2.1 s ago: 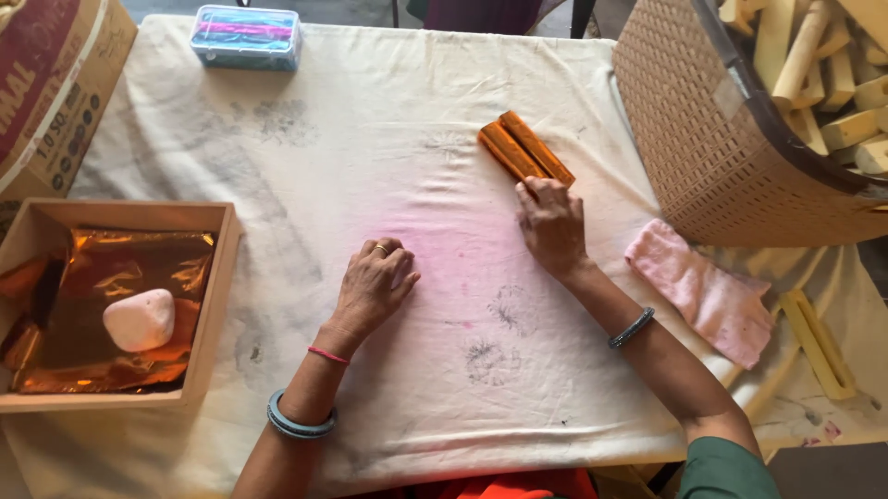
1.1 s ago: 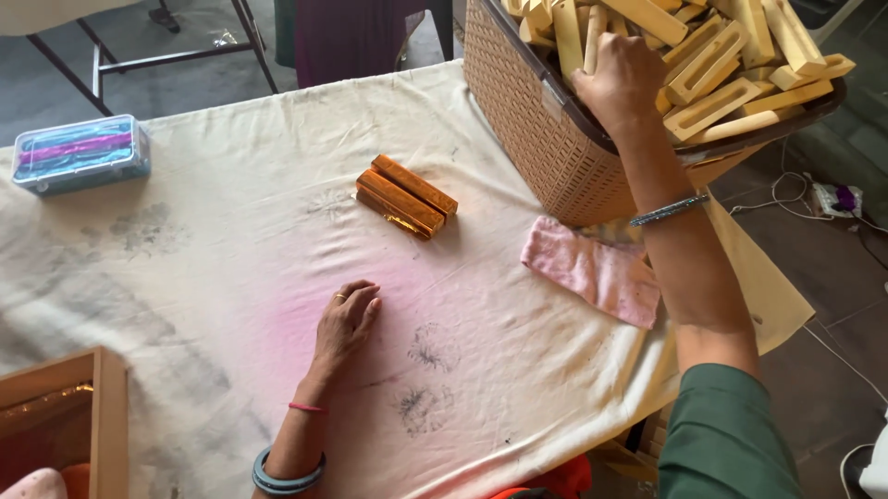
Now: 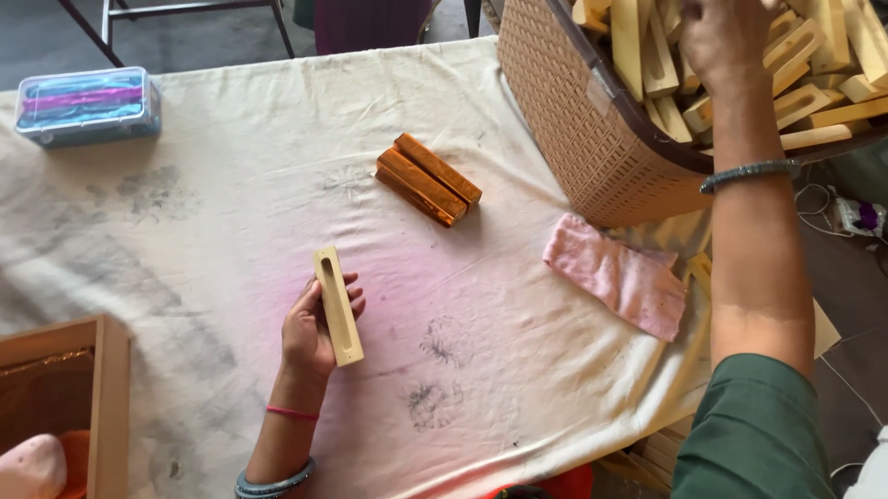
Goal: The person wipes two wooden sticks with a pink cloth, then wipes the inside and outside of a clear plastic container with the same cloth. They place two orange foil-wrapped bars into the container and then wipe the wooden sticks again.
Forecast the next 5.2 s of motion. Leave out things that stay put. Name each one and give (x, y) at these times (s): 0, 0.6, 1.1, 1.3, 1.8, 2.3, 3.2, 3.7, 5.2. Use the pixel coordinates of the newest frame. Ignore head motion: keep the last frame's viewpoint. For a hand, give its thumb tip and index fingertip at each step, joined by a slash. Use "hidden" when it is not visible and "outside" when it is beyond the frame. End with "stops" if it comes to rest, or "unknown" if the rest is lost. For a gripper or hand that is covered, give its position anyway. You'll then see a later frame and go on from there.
grooved wooden stick: (337, 306) (306, 289) (310, 293) (309, 293) (338, 306) (326, 304) (278, 278) (255, 282) (303, 316)
grooved wooden stick: hidden (356, 280) (347, 311) stops
pink cloth: (616, 276) (616, 276) (606, 258) (606, 263) (442, 321) (324, 338) (259, 359) (244, 381) (236, 295)
left hand: (310, 282)/(336, 269) (279, 274)/(299, 257) (283, 271)/(310, 263) (281, 272)/(308, 262) (320, 278)/(346, 274) (297, 275)/(324, 258) (255, 282)/(265, 248) (230, 280)/(212, 258) (259, 274)/(273, 251)
right hand: (710, 18)/outside (383, 283)/(386, 247) (603, 274)/(642, 225) (606, 270)/(629, 242) (409, 298)/(432, 289) (324, 327)/(317, 279) (285, 340)/(270, 309) (264, 379)/(255, 336) (267, 286)/(256, 260)

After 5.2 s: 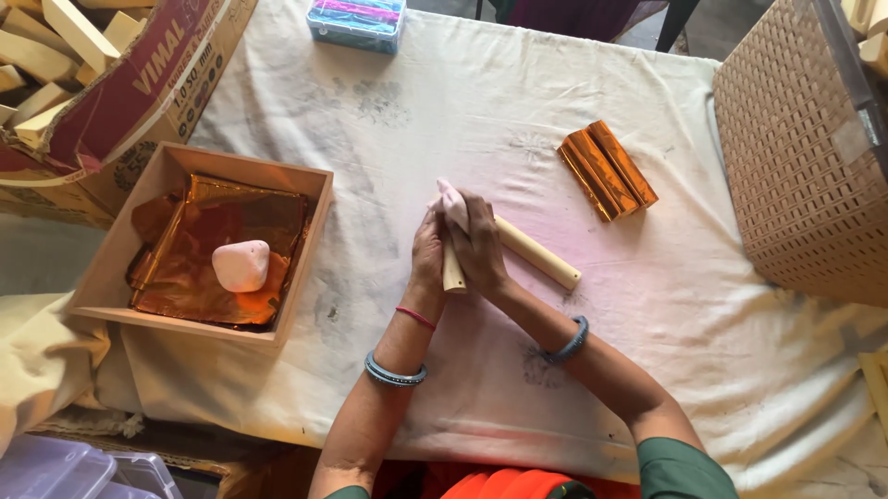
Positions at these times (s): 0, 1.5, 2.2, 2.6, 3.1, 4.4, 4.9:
grooved wooden stick: (452, 256) (436, 191) (436, 216) (438, 242) (435, 214) (441, 190) (445, 217)
pink cloth: (452, 205) (444, 209) (564, 159) (428, 150) (534, 131) (451, 231) (489, 238)
left hand: (434, 206)/(449, 192) (424, 199)/(435, 173) (428, 206)/(433, 188) (414, 205)/(440, 195) (417, 204)/(440, 190) (413, 200)/(444, 175) (423, 202)/(456, 198)
right hand: (453, 214)/(454, 188) (436, 216)/(438, 192) (552, 147)/(566, 132) (432, 129)/(431, 92) (539, 119)/(563, 85) (444, 239)/(452, 201) (480, 225)/(481, 221)

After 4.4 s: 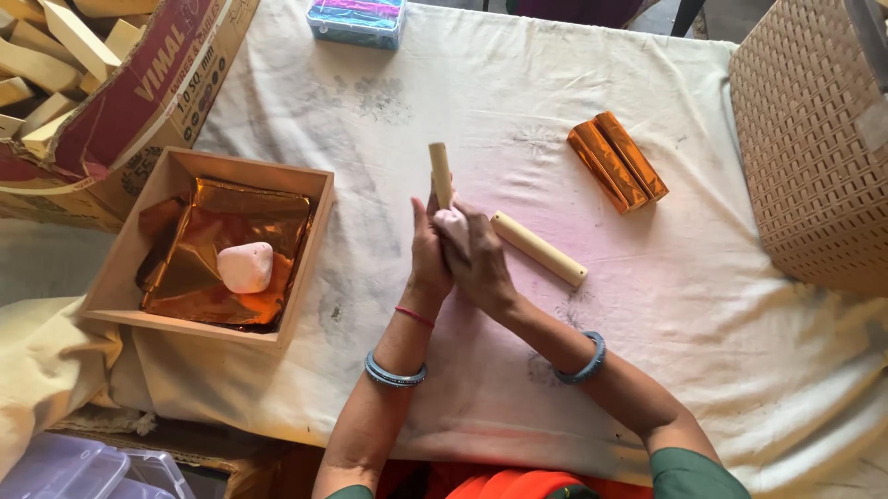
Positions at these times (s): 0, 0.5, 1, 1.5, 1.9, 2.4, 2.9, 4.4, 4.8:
grooved wooden stick: (443, 187) (448, 214) (454, 205) (463, 201) (471, 218) (471, 219) (471, 217) (494, 231) (441, 212)
pink cloth: (452, 227) (490, 234) (470, 209) (479, 212) (488, 182) (486, 180) (501, 244) (523, 168) (454, 264)
left hand: (415, 198)/(447, 172) (426, 200)/(459, 195) (441, 202)/(452, 179) (453, 203)/(466, 183) (459, 202)/(473, 181) (459, 204)/(475, 185) (451, 202)/(474, 184) (494, 220)/(506, 233) (422, 204)/(460, 191)
right hand: (446, 235)/(452, 197) (481, 221)/(482, 217) (463, 200)/(471, 183) (473, 198)/(480, 188) (479, 178)/(488, 167) (479, 173)/(487, 163) (486, 253)/(499, 233) (519, 152)/(517, 151) (449, 273)/(450, 245)

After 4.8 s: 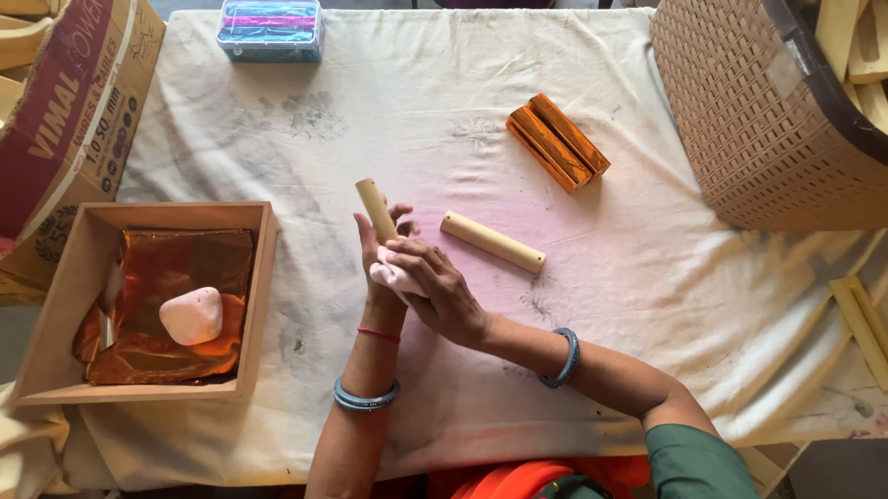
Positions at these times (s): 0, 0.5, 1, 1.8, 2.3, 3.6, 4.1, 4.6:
grooved wooden stick: (380, 222) (396, 185) (426, 260) (647, 263) (664, 265) stops
grooved wooden stick: (493, 241) (493, 241) (493, 241) (512, 254) (499, 253) (400, 257) stops
pink cloth: (395, 276) (396, 250) (447, 186) (688, 240) (562, 240) (431, 288) (428, 297) (426, 272)
left hand: (359, 217)/(396, 197) (383, 204)/(420, 178) (424, 222)/(445, 213) (489, 257)/(488, 235) (464, 249)/(477, 203) (403, 227)/(429, 224) (402, 228)/(422, 217) (406, 232)/(420, 211)
right hand: (394, 286)/(388, 258) (382, 250)/(382, 221) (429, 168)/(440, 151) (680, 217)/(706, 203) (564, 206)/(561, 201) (431, 297)/(422, 272) (426, 312)/(421, 283) (433, 271)/(431, 260)

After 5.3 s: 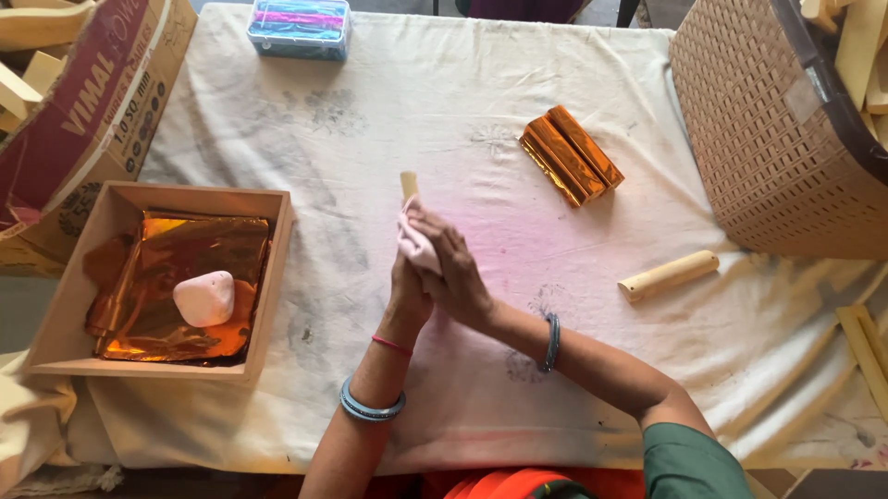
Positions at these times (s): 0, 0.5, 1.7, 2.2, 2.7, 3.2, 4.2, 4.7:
grooved wooden stick: (412, 201) (415, 236) hidden (395, 211) (439, 233) (469, 243) (430, 244) (441, 246)
pink cloth: (416, 240) (478, 215) (405, 223) (404, 253) (436, 230) (492, 204) (473, 229) (455, 224)
left hand: (398, 227)/(421, 204) (405, 218)/(414, 201) (376, 220)/(424, 198) (356, 224)/(403, 199) (422, 224)/(441, 212) (481, 260)/(464, 214) (413, 223)/(431, 203) (433, 228)/(444, 210)
right hand: (415, 254)/(409, 224) (466, 206)/(471, 182) (402, 233)/(396, 201) (410, 284)/(396, 254) (434, 250)/(431, 218) (484, 192)/(491, 182) (468, 206)/(471, 180) (444, 235)/(446, 209)

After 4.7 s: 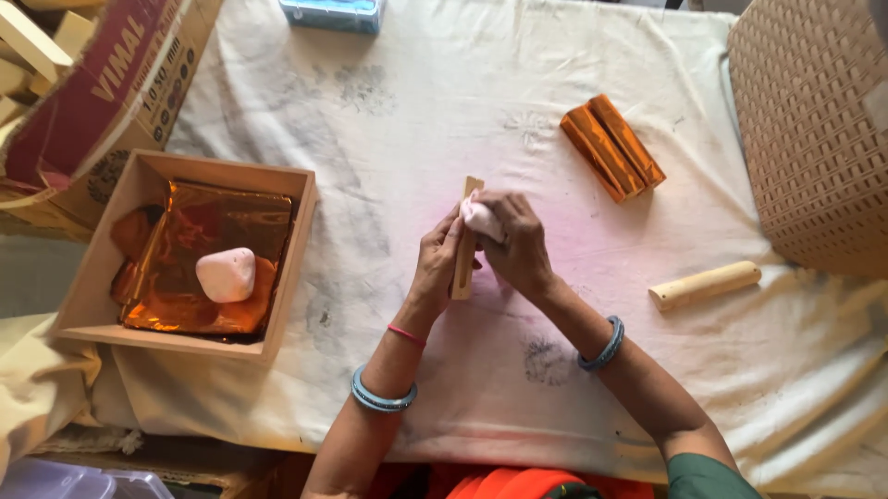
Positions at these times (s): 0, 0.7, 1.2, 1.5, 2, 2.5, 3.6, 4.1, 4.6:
grooved wooden stick: (466, 238) (484, 245) (476, 215) (447, 219) (604, 223) (776, 250) (739, 247) stops
pink cloth: (481, 218) (517, 215) (504, 236) (506, 283) (795, 292) (802, 301) (784, 305) outside outside
left hand: (458, 220)/(470, 202) (477, 226)/(487, 206) (464, 214)/(465, 185) (431, 202)/(432, 181) (562, 247)/(560, 204) (717, 266)/(736, 230) (603, 303)/(626, 263) (586, 323)/(599, 271) (499, 296)/(484, 242)
right hand: (470, 228)/(474, 202) (486, 218)/(504, 197) (472, 239)/(480, 222) (467, 289)/(472, 270) (754, 304)/(767, 281) (761, 287)/(776, 273) (759, 281)/(785, 270) (631, 314)/(605, 278) (564, 230)/(581, 175)

